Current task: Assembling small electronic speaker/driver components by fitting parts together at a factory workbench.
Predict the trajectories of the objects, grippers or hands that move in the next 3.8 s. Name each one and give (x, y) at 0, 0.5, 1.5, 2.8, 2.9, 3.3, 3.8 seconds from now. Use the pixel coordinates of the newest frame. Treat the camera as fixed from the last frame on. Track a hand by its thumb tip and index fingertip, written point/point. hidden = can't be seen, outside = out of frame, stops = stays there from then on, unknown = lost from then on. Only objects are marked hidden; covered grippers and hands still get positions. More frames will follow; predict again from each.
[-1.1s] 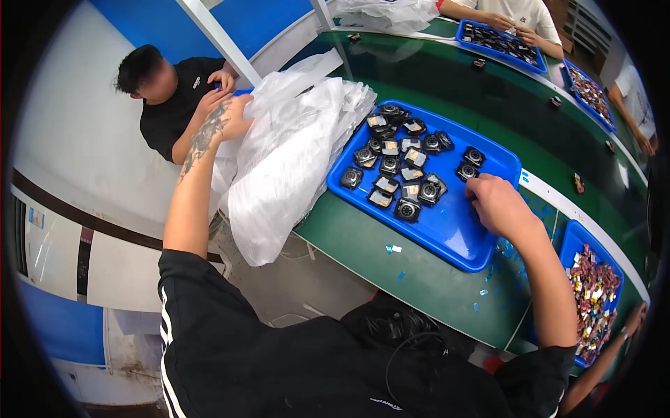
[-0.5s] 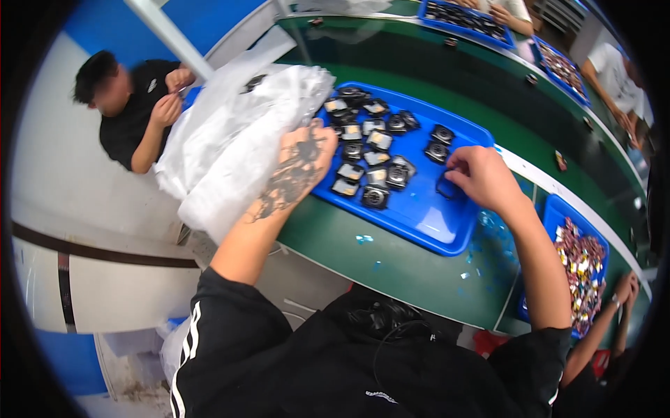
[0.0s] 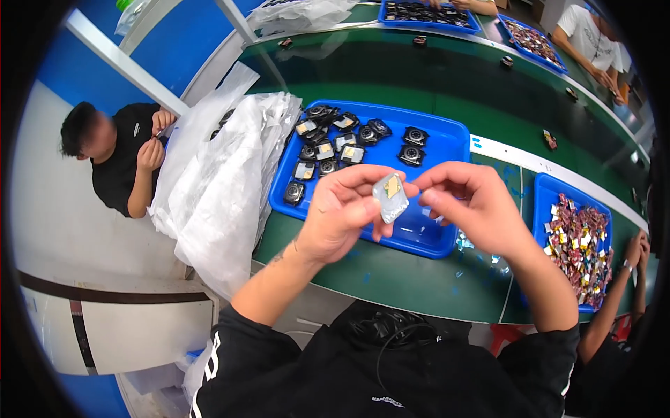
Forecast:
black rectangular watch case frame: (430, 185) (434, 185) (478, 243) (473, 242) (469, 239) (484, 274) (457, 281)
black watch back cover with silver lining: (390, 198) (539, 209) (483, 244) (479, 243) (473, 237) (487, 272) (475, 280)
left hand: (375, 201)/(396, 170) (422, 182)/(430, 153) (467, 227)/(488, 223) (469, 239)/(487, 223) (462, 225)/(482, 221) (470, 277)/(483, 244) (476, 265)/(480, 271)
right hand: (428, 199)/(420, 189) (532, 226)/(533, 209) (489, 253)/(500, 233) (482, 250)/(497, 222) (481, 258)/(494, 227) (485, 273)/(497, 254) (512, 270)/(518, 248)

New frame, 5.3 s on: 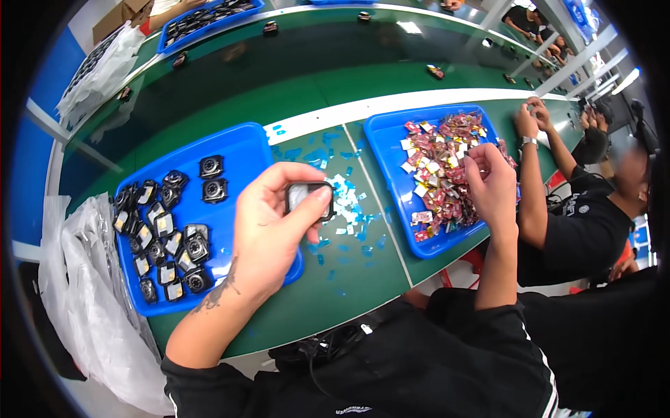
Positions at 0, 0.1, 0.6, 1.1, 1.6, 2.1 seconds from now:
black rectangular watch case frame: (310, 201) (308, 199) (328, 207) (331, 200) (310, 205) (315, 210)
black watch back cover with silver lining: (308, 201) (310, 202) (327, 210) (331, 204) (310, 213) (315, 215)
small black speaker wired to a red circuit board: (462, 164) (465, 165) (404, 208) (377, 225) (357, 196) (356, 196)
left hand: (330, 196)/(323, 174) (319, 184)/(312, 181) (355, 216)/(357, 177) (361, 236)/(362, 225) (350, 210)/(349, 205) (346, 205)/(345, 203)
right hand: (466, 160)/(471, 159) (475, 164)/(476, 162) (420, 207)/(420, 188) (388, 219)/(385, 220) (368, 204)/(363, 183) (362, 202)/(358, 178)

